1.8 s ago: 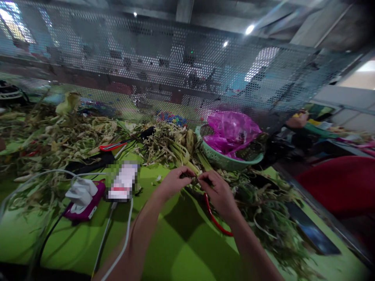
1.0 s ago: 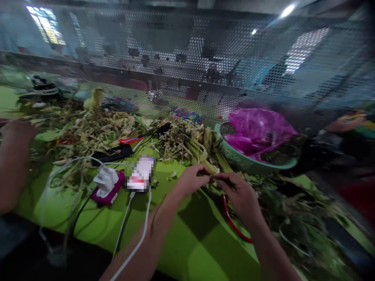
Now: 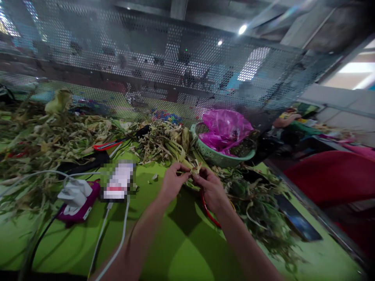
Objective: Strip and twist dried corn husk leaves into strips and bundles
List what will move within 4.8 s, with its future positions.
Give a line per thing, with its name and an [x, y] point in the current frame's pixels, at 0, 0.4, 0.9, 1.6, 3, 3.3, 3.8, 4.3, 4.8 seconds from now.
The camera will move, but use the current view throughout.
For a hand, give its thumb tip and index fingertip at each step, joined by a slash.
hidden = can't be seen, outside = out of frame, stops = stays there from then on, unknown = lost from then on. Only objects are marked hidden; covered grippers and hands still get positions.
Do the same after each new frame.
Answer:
left hand: [190, 173]/[188, 173] [188, 172]/[188, 173] [191, 174]/[194, 173] [193, 179]/[199, 178] [191, 173]/[191, 172] [193, 180]/[199, 177] [202, 183]/[205, 185] [203, 190]/[202, 195] [190, 167]/[193, 174]
right hand: [194, 175]/[196, 170] [195, 173]/[198, 171] [195, 174]/[197, 170] [201, 170]/[202, 165] [201, 172]/[203, 179] [199, 174]/[199, 172] [203, 171]/[205, 172] [197, 175]/[198, 177] [200, 171]/[201, 173]

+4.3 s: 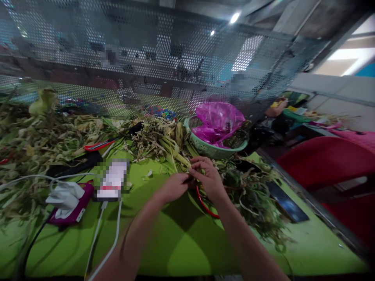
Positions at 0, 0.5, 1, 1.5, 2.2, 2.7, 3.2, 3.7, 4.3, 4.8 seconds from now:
left hand: [196, 183]/[196, 187] [183, 161]/[186, 168] [186, 164]/[186, 166] [183, 163]/[184, 163] [181, 160]/[183, 164] [189, 165]/[189, 169] [181, 162]/[183, 162] [183, 163]/[183, 166] [182, 160]/[183, 165] [190, 170]/[187, 173]
right hand: [190, 169]/[191, 171] [193, 165]/[194, 167] [190, 167]/[193, 169] [181, 172]/[187, 179] [188, 168]/[187, 168] [191, 166]/[192, 169] [195, 163]/[192, 172] [185, 170]/[189, 174] [187, 167]/[188, 171] [192, 166]/[195, 169]

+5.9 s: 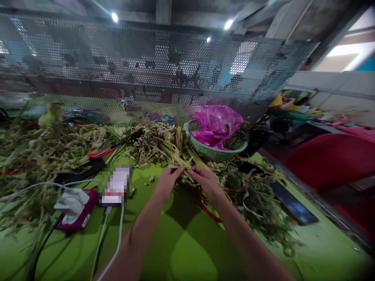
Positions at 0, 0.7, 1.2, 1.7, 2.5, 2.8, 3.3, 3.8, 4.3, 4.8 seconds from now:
left hand: [185, 167]/[183, 170] [185, 167]/[183, 172] [185, 170]/[184, 173] [184, 177]/[186, 176] [185, 169]/[183, 173] [182, 168]/[182, 171] [185, 173]/[189, 175] [186, 175]/[189, 169] [188, 174]/[186, 171] [182, 171]/[181, 170]
right hand: [188, 170]/[190, 176] [189, 169]/[190, 173] [196, 164]/[197, 162] [184, 176]/[182, 172] [190, 172]/[188, 172] [189, 177]/[182, 173] [188, 172]/[189, 174] [187, 171]/[188, 172] [188, 170]/[191, 174] [190, 169]/[191, 168]

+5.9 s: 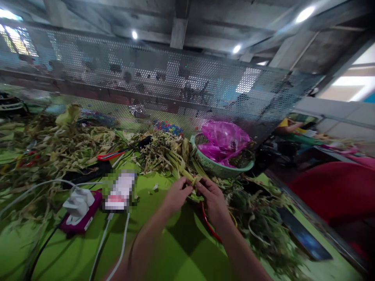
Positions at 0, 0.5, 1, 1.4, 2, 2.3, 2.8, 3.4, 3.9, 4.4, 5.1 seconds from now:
right hand: [197, 182]/[195, 180] [195, 185]/[197, 182] [196, 187]/[198, 183] [200, 184]/[199, 184] [202, 191]/[198, 192] [200, 185]/[198, 185] [207, 180]/[209, 180] [201, 186]/[202, 181] [200, 187]/[203, 179] [201, 188]/[203, 181] [203, 188]/[207, 185]

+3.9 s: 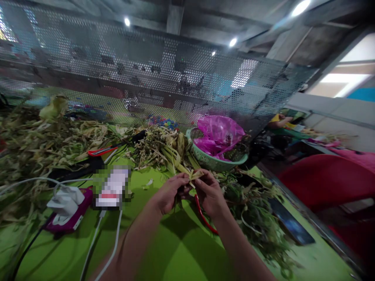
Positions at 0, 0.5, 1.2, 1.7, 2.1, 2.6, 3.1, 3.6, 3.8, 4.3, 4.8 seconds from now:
left hand: [192, 181]/[186, 182] [192, 182]/[186, 184] [192, 182]/[188, 184] [192, 182]/[187, 184] [191, 181]/[186, 182] [189, 181]/[186, 184] [190, 181]/[188, 182] [191, 181]/[188, 183] [192, 179]/[187, 183] [188, 186]/[187, 184] [183, 182]/[185, 178]
right hand: [195, 181]/[198, 173] [197, 182]/[198, 175] [199, 181]/[203, 179] [198, 180]/[199, 174] [196, 181]/[199, 168] [194, 181]/[196, 177] [194, 179]/[195, 177] [192, 178]/[194, 176] [193, 179]/[194, 177] [191, 182]/[188, 183] [191, 182]/[189, 182]

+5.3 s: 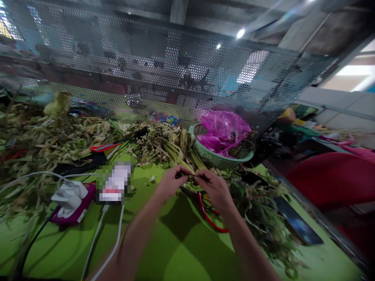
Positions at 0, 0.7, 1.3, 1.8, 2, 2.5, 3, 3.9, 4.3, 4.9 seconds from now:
left hand: [189, 178]/[190, 174] [189, 177]/[189, 175] [190, 178]/[189, 175] [193, 176]/[189, 176] [191, 174]/[187, 174] [192, 177]/[188, 177] [192, 177]/[191, 176] [195, 177]/[196, 182] [191, 172]/[190, 175] [188, 169]/[189, 172]
right hand: [195, 178]/[194, 178] [195, 180]/[195, 183] [194, 177]/[194, 180] [195, 175]/[198, 171] [192, 177]/[195, 170] [193, 178]/[195, 173] [193, 178]/[195, 173] [205, 173]/[207, 172] [195, 175]/[195, 179] [201, 172]/[197, 178]

